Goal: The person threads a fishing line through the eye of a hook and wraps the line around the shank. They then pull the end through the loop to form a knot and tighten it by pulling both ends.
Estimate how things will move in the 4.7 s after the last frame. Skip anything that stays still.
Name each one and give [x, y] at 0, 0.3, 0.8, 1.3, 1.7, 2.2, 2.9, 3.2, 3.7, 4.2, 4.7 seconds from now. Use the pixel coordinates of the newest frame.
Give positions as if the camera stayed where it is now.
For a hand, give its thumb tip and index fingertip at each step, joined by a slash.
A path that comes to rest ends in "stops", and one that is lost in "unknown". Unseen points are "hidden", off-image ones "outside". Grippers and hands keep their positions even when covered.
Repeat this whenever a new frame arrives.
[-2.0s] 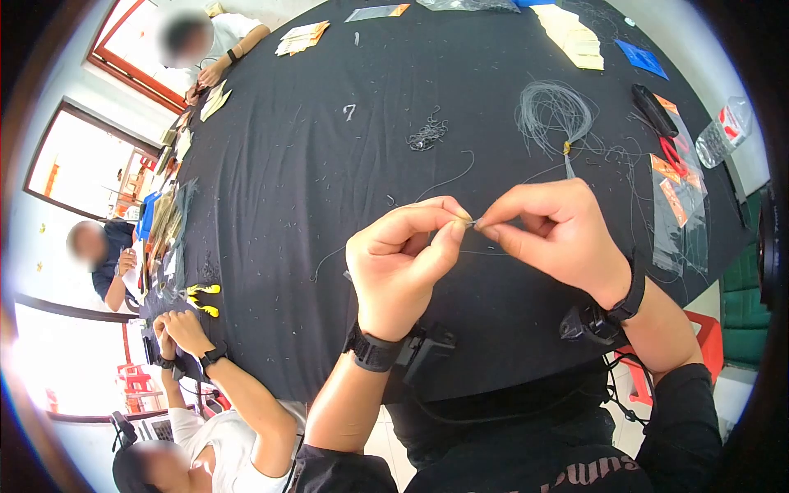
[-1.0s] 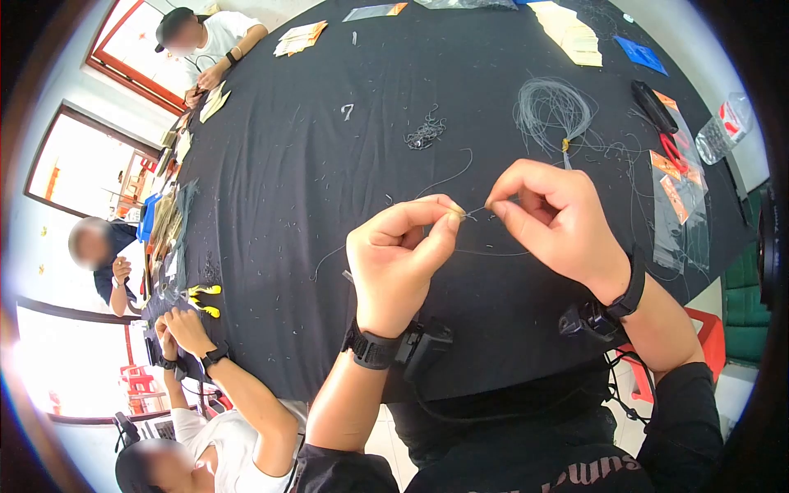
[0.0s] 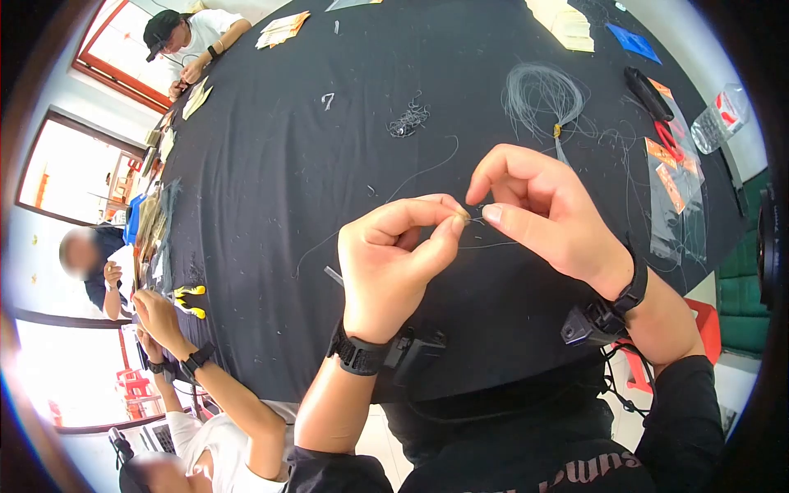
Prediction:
small metal fishing hook: [472, 219] [482, 232] [487, 239] [486, 237] [478, 238] [478, 236] [459, 206] [456, 204] [462, 212] [471, 221] [459, 210]
thin fishing line strand: [491, 245] [490, 241] [493, 241] [492, 239] [500, 232] [492, 239] [481, 272] [479, 271] [480, 234] [490, 228] [479, 232]
left hand: [455, 224]/[455, 212] [467, 237]/[467, 227] [471, 240]/[470, 234] [469, 237]/[470, 232] [462, 233]/[464, 228] [459, 232]/[458, 234] [441, 214]/[441, 206] [438, 212]/[437, 208] [447, 219]/[444, 215] [445, 227]/[450, 222] [441, 216]/[439, 205]
right hand: [488, 214]/[481, 204] [504, 227]/[504, 218] [505, 253]/[515, 238] [492, 243]/[509, 230] [504, 242]/[506, 222] [496, 223]/[500, 214] [468, 221]/[475, 225] [465, 229]/[472, 233] [481, 212]/[487, 212] [482, 201]/[488, 199] [483, 212]/[487, 209]

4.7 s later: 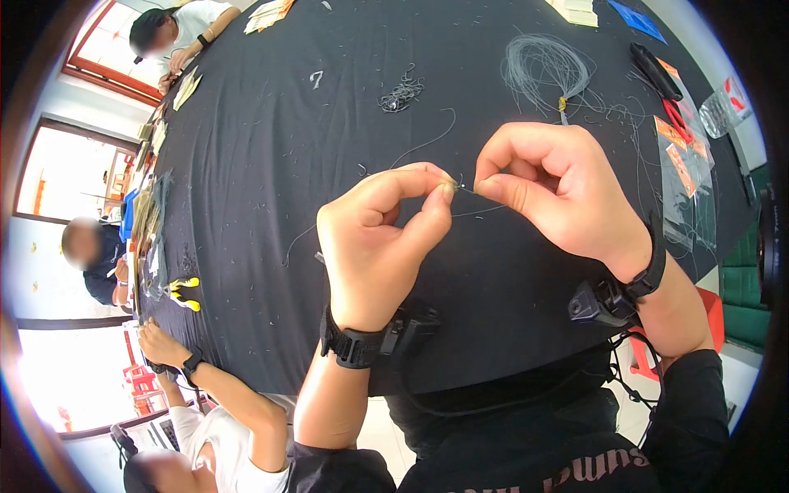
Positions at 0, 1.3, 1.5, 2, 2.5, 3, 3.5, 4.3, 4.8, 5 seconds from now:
thin fishing line strand: [481, 211] [486, 202] [484, 207] [480, 220] [485, 218] [477, 214] [474, 214] [483, 201] [508, 184] [512, 185]
left hand: [437, 194]/[435, 181] [439, 190]/[441, 180] [438, 187]/[441, 181] [435, 183]/[443, 189] [432, 184]/[441, 183] [447, 190]/[454, 186] [449, 189]/[456, 184] [450, 193]/[454, 191] stops
right hand: [485, 188]/[489, 185] [489, 165]/[506, 159] [487, 169]/[506, 167] [489, 195]/[507, 190] [491, 185]/[505, 180] [491, 193]/[480, 165] [492, 193]/[494, 175] [506, 189]/[515, 178] [489, 201]/[490, 176] [491, 197]/[497, 179]

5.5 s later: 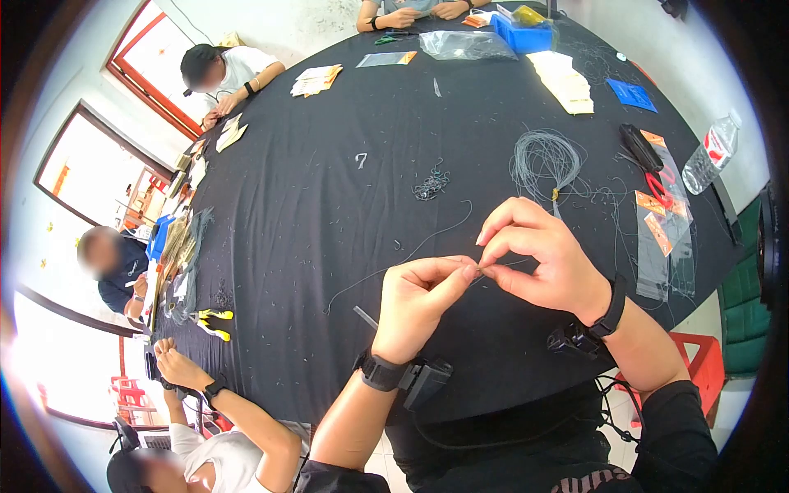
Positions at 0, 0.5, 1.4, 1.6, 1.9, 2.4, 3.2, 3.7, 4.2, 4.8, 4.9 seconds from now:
thin fishing line strand: [508, 264] [481, 274] [482, 269] [482, 267] [482, 267] [481, 270] [479, 267] [479, 272] [482, 270] [492, 275] [490, 274]

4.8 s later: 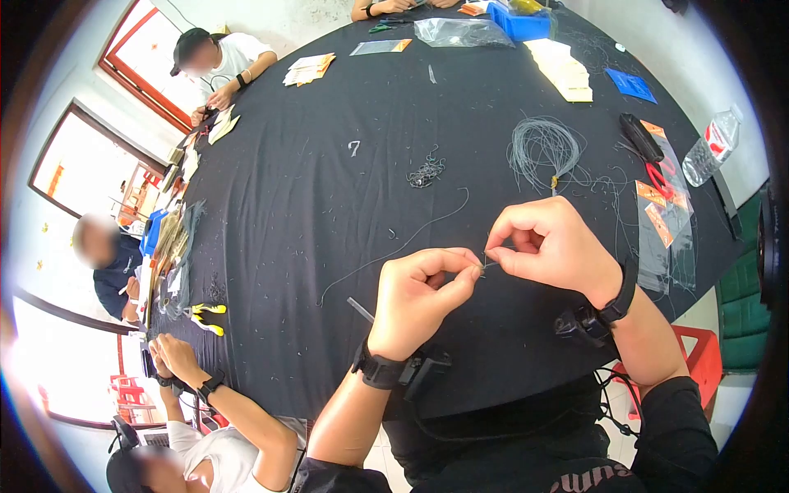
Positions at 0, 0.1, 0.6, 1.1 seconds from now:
small metal fishing hook: [482, 267] [482, 266] [467, 253] [474, 259]
thin fishing line strand: [491, 265] [488, 264] [487, 302] [480, 262]
left hand: [470, 272]/[472, 267] [471, 271]/[473, 266] [453, 258]/[455, 256] [468, 268]/[465, 259]
right hand: [500, 256]/[503, 250] [495, 257]/[497, 255] [477, 258]/[470, 268] [485, 260]/[487, 254]

